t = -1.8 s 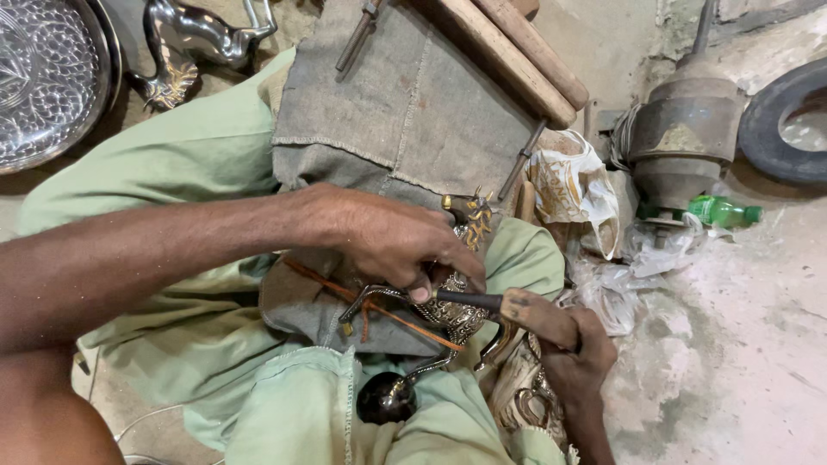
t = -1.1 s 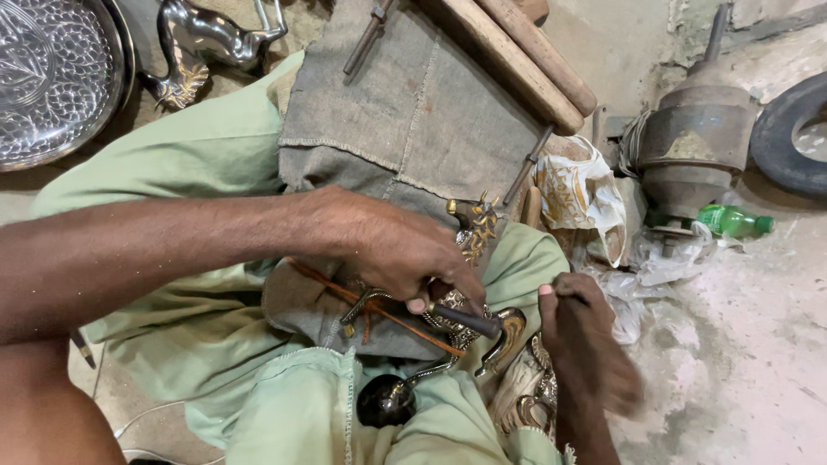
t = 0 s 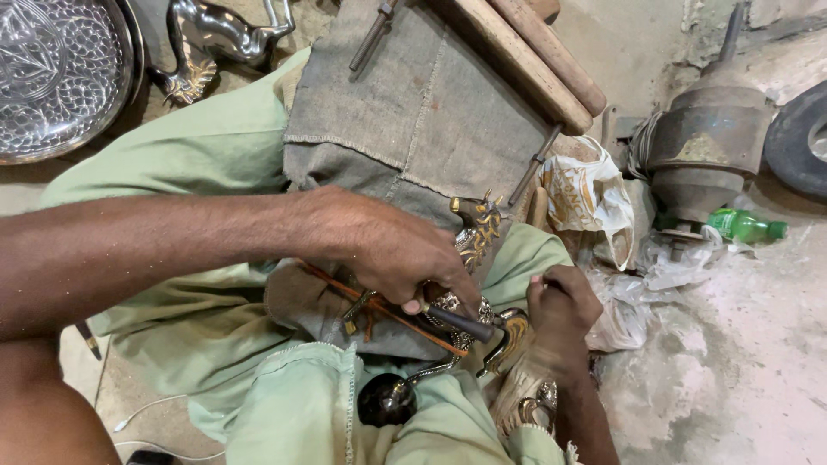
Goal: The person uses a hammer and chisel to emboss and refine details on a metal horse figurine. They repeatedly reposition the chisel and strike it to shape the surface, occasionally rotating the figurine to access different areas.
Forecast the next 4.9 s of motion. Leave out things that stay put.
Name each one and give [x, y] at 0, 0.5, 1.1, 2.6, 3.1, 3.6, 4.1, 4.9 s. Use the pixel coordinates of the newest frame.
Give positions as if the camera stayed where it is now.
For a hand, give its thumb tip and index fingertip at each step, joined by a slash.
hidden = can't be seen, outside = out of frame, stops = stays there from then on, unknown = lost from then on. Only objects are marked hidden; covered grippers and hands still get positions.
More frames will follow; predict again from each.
dark-handled chisel: [459, 323] [456, 322] [454, 320] [475, 266] [470, 251] [469, 238] [468, 228] [469, 217]
wooden stick mallet: [543, 342] [543, 333] [546, 322] [623, 260] [645, 214] [588, 218] [664, 160] [650, 134]
left hand: [411, 318]/[484, 322] [410, 320]/[489, 323] [405, 324]/[481, 321] [436, 299]/[489, 252] [437, 282]/[484, 233] [435, 275]/[473, 220] [440, 272]/[479, 215] [449, 262]/[483, 203]
right hand: [536, 270]/[549, 271] [533, 273]/[547, 273] [530, 274]/[545, 275] [603, 288]/[632, 255] [608, 279]/[636, 248] [617, 259]/[624, 216] [620, 250]/[639, 220] [621, 221]/[640, 179]

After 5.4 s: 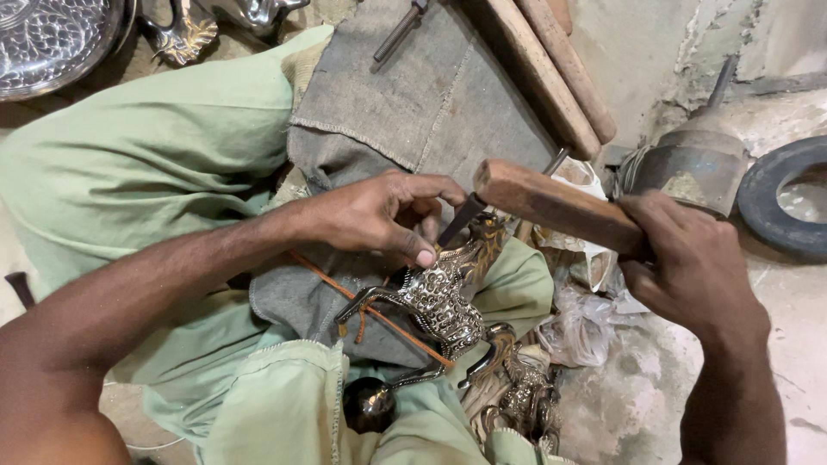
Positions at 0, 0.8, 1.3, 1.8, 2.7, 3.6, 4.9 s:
engraved metal horse figurine on a ball: [442, 304] [442, 304] [442, 304] [442, 304] [442, 304] [396, 241] [575, 262]
dark-handled chisel: [460, 221] [463, 212] [469, 211] [470, 204] [461, 205] [291, 176] [332, 111]
wooden stick mallet: [566, 209] [611, 155] [578, 195] [633, 157] [626, 149] [417, 373] [417, 373]
left hand: [437, 268]/[478, 216] [440, 254]/[475, 199] [442, 253]/[477, 207] [449, 245]/[483, 202] [443, 244]/[471, 205] [299, 227]/[271, 206] [354, 142]/[313, 145]
right hand: [631, 256]/[623, 205] [608, 242]/[624, 198] [626, 244]/[622, 200] [624, 224]/[638, 186] [631, 221]/[639, 173] [464, 281]/[453, 267] [587, 84]/[590, 30]

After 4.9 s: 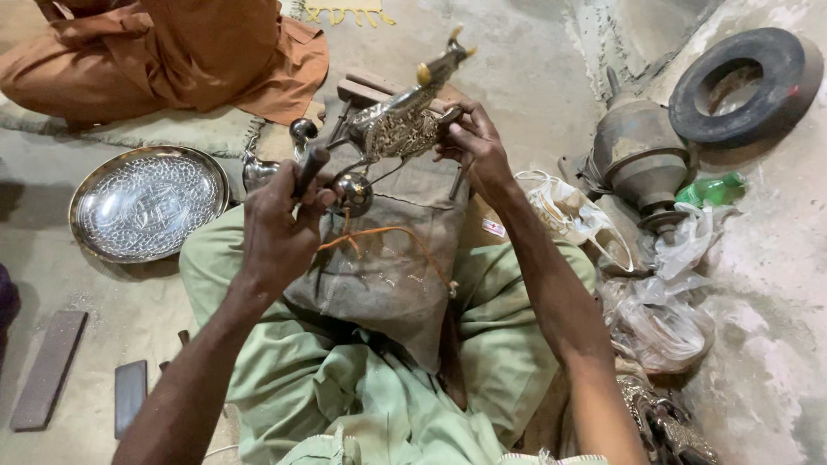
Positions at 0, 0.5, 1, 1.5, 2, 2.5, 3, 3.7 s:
engraved metal horse figurine on a ball: [401, 132] [380, 171] [405, 181] stops
dark-handled chisel: [310, 172] [358, 244] [444, 256] [270, 254] [293, 173] [267, 176] [352, 220] [343, 182]
wooden stick mallet: [451, 368] [451, 368] [451, 368] [451, 368] [451, 368] [451, 368] [505, 283] [474, 129]
orange cord: [385, 231] [385, 231] [337, 246] [357, 274] [357, 216] [374, 245] [380, 239] [380, 239]
left hand: [330, 188]/[306, 194] [348, 263]/[349, 250] [414, 267]/[411, 270] [297, 300]/[270, 280] [321, 213]/[291, 204] [289, 192]/[283, 180] [348, 250]/[342, 225] [370, 210]/[349, 179]
right hand: [440, 97]/[429, 77] [383, 139]/[378, 99] [428, 307]/[421, 283] [422, 300]/[425, 292] [394, 293]/[407, 267] [489, 308]/[495, 284] [500, 335]/[510, 312] [528, 216]/[539, 177]

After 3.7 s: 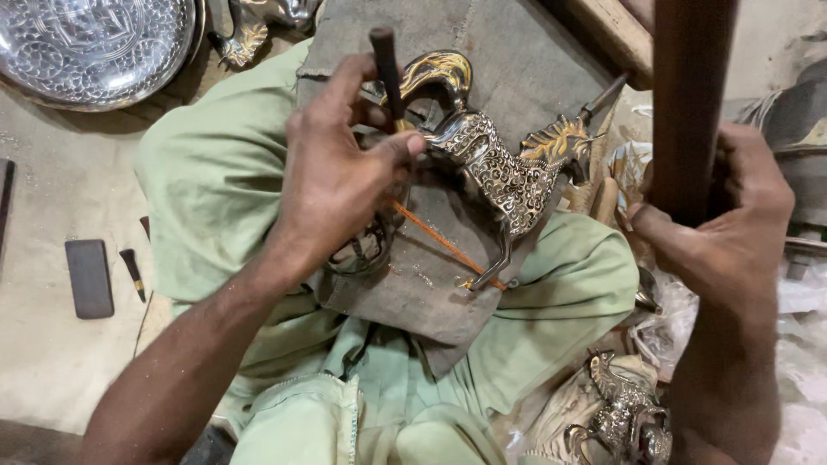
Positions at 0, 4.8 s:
dark-handled chisel: [389, 78] [398, 98]
left hand: [419, 138]/[399, 72] [404, 154]/[378, 69]

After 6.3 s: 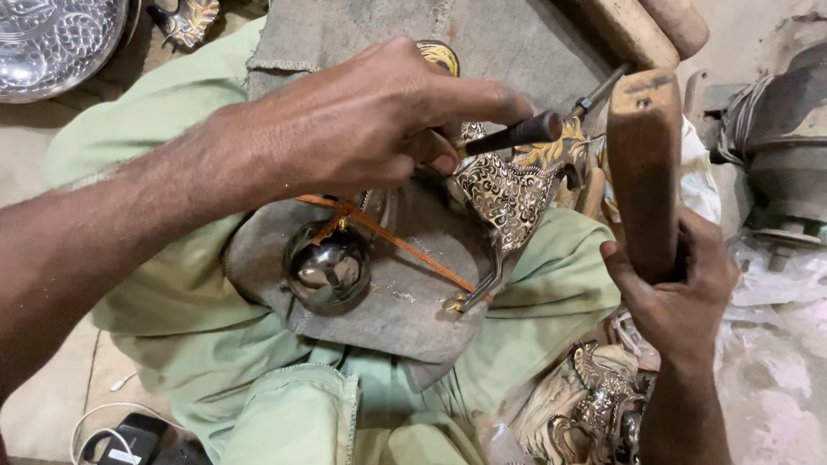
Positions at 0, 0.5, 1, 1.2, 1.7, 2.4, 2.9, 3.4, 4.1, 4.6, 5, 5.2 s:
dark-handled chisel: [510, 136] [508, 127] [507, 123] [506, 122] [507, 116] [506, 111] [503, 112] [498, 110] [493, 105] [488, 101] [480, 92] [476, 85]
wooden stick mallet: [645, 174] [711, 137] [759, 137] [739, 124] [633, 134] [675, 125] [728, 128] [615, 130] [684, 105] [671, 108] [712, 86] [710, 75]
left hand: [440, 150]/[530, 113] [444, 150]/[524, 112] [433, 144]/[509, 111] [436, 145]/[508, 110] [431, 139]/[507, 106] [430, 138]/[504, 95] [430, 140]/[508, 95] [419, 137]/[501, 89] [416, 131]/[497, 82] [416, 133]/[491, 73] [424, 135]/[483, 70] [419, 131]/[469, 71]
right hand: [607, 250]/[667, 224] [645, 232]/[710, 196] [649, 221]/[717, 193] [646, 226]/[713, 190] [641, 218]/[698, 177] [619, 218]/[682, 182] [611, 214]/[652, 185] [611, 209]/[665, 173] [602, 208]/[649, 171] [609, 206]/[659, 175] [613, 199]/[664, 140] [616, 195]/[662, 132]

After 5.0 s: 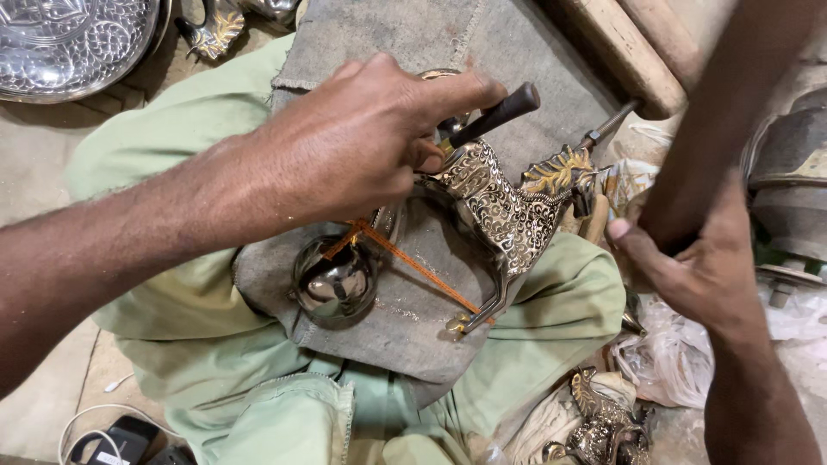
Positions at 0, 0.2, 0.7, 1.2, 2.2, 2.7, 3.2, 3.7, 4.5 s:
dark-handled chisel: [492, 116] [488, 109] [477, 99] [463, 92] [545, 192] [557, 216] [557, 219] [557, 218] [552, 203]
wooden stick mallet: [717, 123] [715, 112] [605, 116] [630, 83] [648, 242] [685, 258] [734, 260] [639, 246] [760, 273]
left hand: [435, 155]/[496, 96] [431, 150]/[482, 96] [422, 146]/[469, 78] [417, 150]/[466, 72] [476, 188]/[564, 166] [473, 211]/[573, 196] [474, 230]/[564, 198] [463, 237]/[557, 199] [461, 216]/[573, 183]
right hand: [617, 226]/[669, 171] [620, 223]/[667, 164] [644, 208]/[663, 146] [659, 192]/[686, 120] [592, 288]/[637, 274] [621, 278]/[670, 267] [618, 275]/[669, 265] [627, 275]/[680, 268] [635, 279]/[687, 273]

